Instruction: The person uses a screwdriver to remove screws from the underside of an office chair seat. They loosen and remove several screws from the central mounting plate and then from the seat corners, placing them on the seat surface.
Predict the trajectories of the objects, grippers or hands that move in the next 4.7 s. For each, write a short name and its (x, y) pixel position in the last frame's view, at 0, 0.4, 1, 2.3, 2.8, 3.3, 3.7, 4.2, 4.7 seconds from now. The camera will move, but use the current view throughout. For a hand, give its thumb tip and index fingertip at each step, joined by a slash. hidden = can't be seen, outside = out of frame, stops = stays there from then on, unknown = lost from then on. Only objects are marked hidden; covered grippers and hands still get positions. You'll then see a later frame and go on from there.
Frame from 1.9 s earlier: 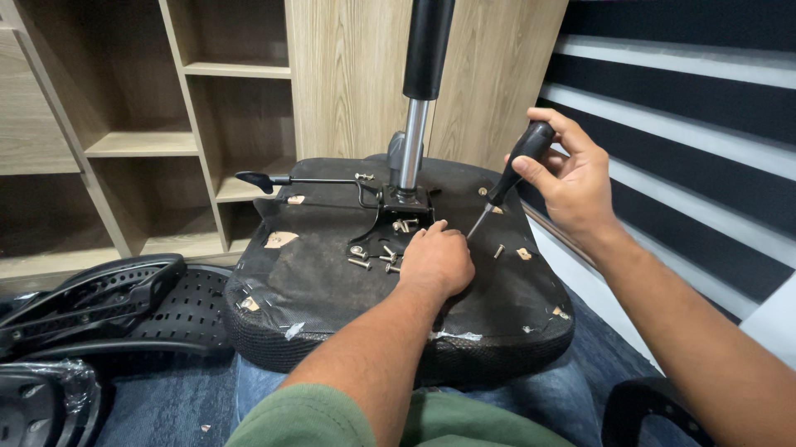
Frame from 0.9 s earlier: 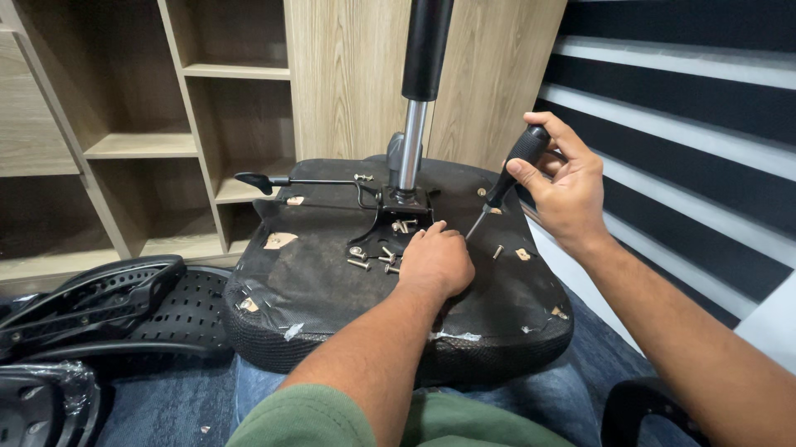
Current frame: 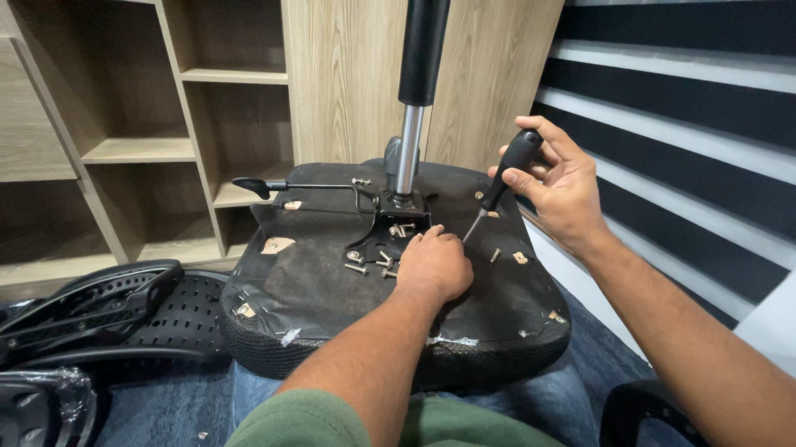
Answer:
right hand: (503, 177)/(515, 124) (500, 171)/(519, 126) (512, 175)/(524, 124) (520, 175)/(525, 129) (512, 166)/(531, 132) (506, 170)/(525, 122) (512, 172)/(524, 120) (515, 170)/(528, 115) (520, 167)/(528, 119)

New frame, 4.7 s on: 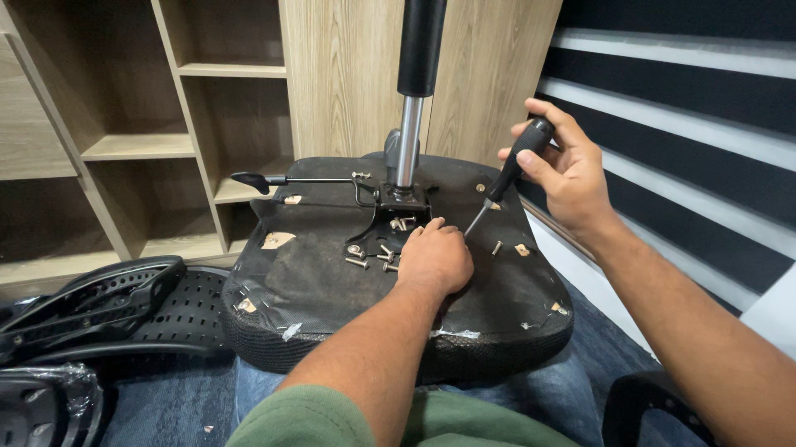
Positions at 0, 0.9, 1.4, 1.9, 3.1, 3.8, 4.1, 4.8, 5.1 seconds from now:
right hand: (521, 158)/(530, 109) (510, 162)/(525, 129) (508, 165)/(518, 119) (513, 160)/(520, 116) (523, 151)/(524, 119) (521, 153)/(526, 117) (516, 159)/(525, 127) (533, 155)/(524, 114) (517, 156)/(524, 133)

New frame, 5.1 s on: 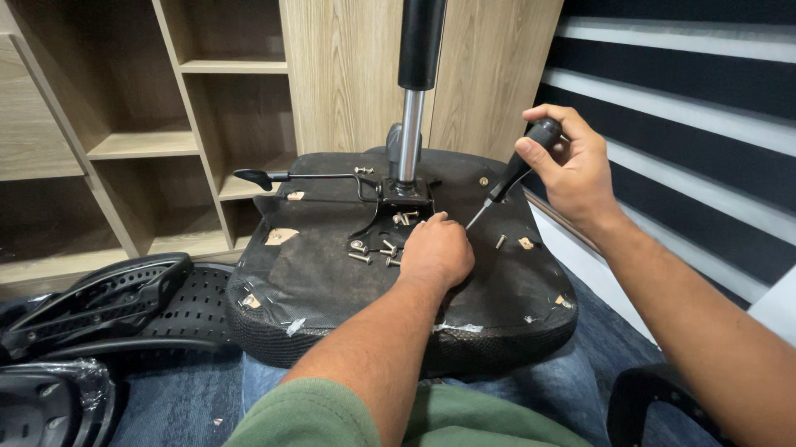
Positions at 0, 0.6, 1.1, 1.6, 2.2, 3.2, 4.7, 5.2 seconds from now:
black-handled screwdriver: (515, 170) (510, 169) (514, 169) (539, 172) (577, 176) (587, 250) (585, 301) (572, 293)
left hand: (461, 241)/(454, 244) (459, 240)/(454, 244) (462, 239)/(454, 243) (474, 250)/(463, 250) (501, 260)/(483, 254) (462, 248)/(454, 228) (265, 296)/(276, 255) (274, 263)/(280, 229)
right hand: (521, 147)/(528, 123) (515, 146)/(518, 112) (521, 146)/(526, 114) (560, 136)/(564, 109) (592, 131)/(593, 113) (529, 210)/(527, 202) (536, 239)/(527, 250) (541, 238)/(530, 247)

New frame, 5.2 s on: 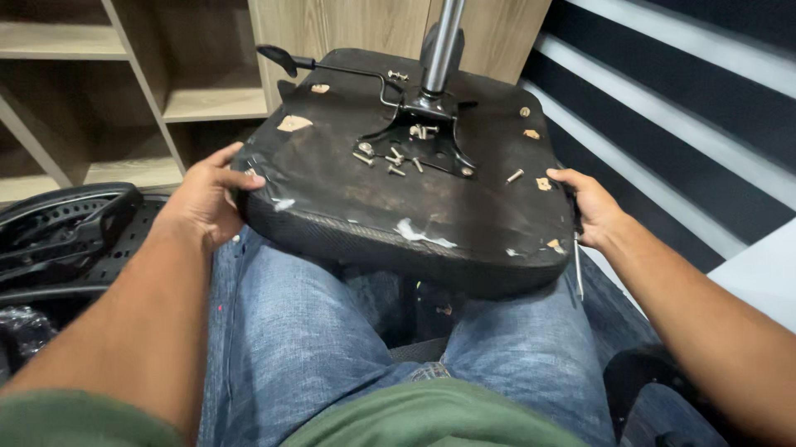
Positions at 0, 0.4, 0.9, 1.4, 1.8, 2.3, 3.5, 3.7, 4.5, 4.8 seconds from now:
black-handled screwdriver: (577, 233) (566, 241) (568, 244) (593, 202) (574, 192) (584, 201) (653, 257) (670, 243) (642, 87) (612, 94)
black office chair seat with gas lift: (408, 164) (400, 158) (393, 158) (393, 159) (392, 164) (391, 173) (422, 182) (420, 187) (416, 180) (416, 180)
silver screw: (515, 175) (515, 175) (515, 175) (515, 175) (515, 175) (515, 175) (515, 175) (515, 175) (461, 233) (458, 236)
left hand: (260, 180)/(266, 142) (253, 147)/(214, 162) (340, 183)/(245, 191) (343, 188)/(248, 180) (340, 197)/(246, 181) (311, 196)/(237, 165) (299, 176)/(236, 127) (387, 203)/(396, 172) (461, 237)/(467, 227) (455, 240)/(461, 230)
right hand: (553, 173)/(539, 183) (533, 180)/(531, 198) (508, 200)/(518, 205) (557, 150)/(563, 156) (549, 145)/(565, 127) (554, 168)/(560, 149) (609, 199)/(621, 210) (611, 189)/(633, 201) (688, 30)/(697, 5) (656, 43)/(670, 21)

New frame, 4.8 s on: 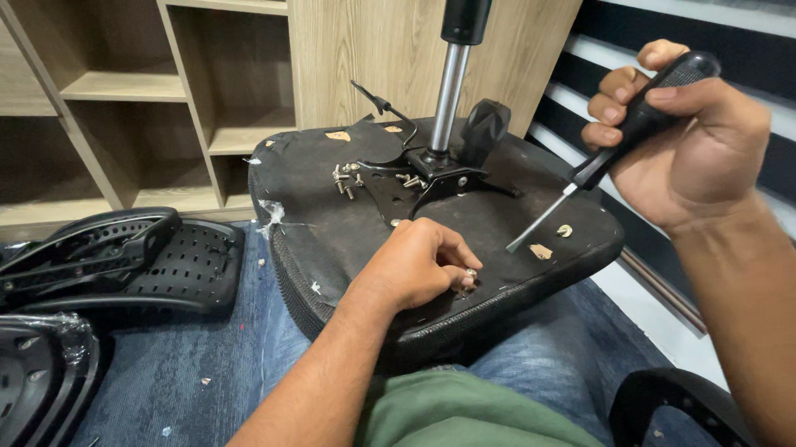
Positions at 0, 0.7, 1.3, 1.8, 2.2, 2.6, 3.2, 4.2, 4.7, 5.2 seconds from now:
black-handled screwdriver: (616, 149) (574, 175) (571, 175) (564, 182) (549, 176) (555, 171) (550, 163) (542, 160) (548, 163) (552, 164)
left hand: (468, 280)/(473, 270) (469, 287)/(476, 270) (471, 284)/(479, 268) (469, 289)/(476, 273) (477, 287)/(476, 279) (493, 272)/(480, 264) (487, 262)/(481, 247) (493, 262)/(481, 250) (482, 265)/(478, 244) (481, 265)/(480, 244)
right hand: (655, 105)/(666, 87) (614, 136)/(618, 111) (622, 153)/(613, 110) (614, 160)/(599, 112) (596, 136)/(584, 79) (605, 131)/(592, 82) (603, 109)/(587, 38) (580, 125)/(584, 50) (580, 139)/(594, 56) (564, 148)/(587, 55)

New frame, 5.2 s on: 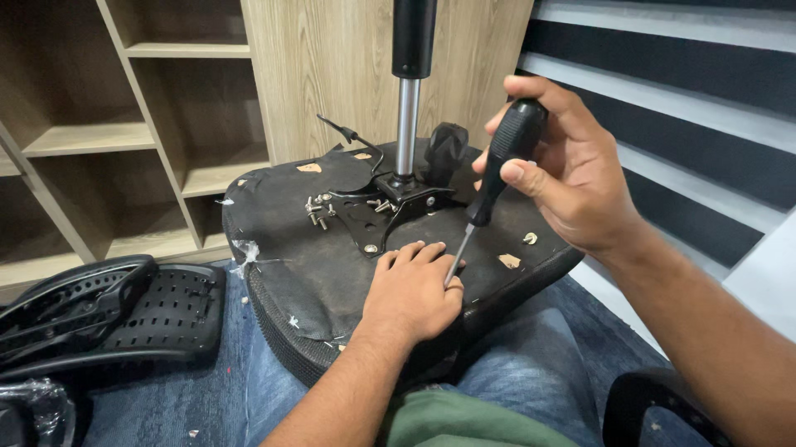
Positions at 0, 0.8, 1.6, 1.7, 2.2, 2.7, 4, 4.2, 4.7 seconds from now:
left hand: (452, 284)/(451, 263) (462, 295)/(448, 267) (470, 287)/(452, 269) (469, 282)/(453, 267) (463, 284)/(455, 263) (455, 282)/(453, 263) (438, 290)/(437, 285) (440, 294)/(440, 289) (440, 305)/(439, 289)
right hand: (502, 171)/(509, 87) (525, 163)/(520, 87) (497, 154)/(508, 80) (495, 157)/(511, 83) (483, 167)/(500, 81) (492, 165)/(509, 80) (487, 172)/(509, 93) (496, 164)/(519, 87) (501, 162)/(516, 81)

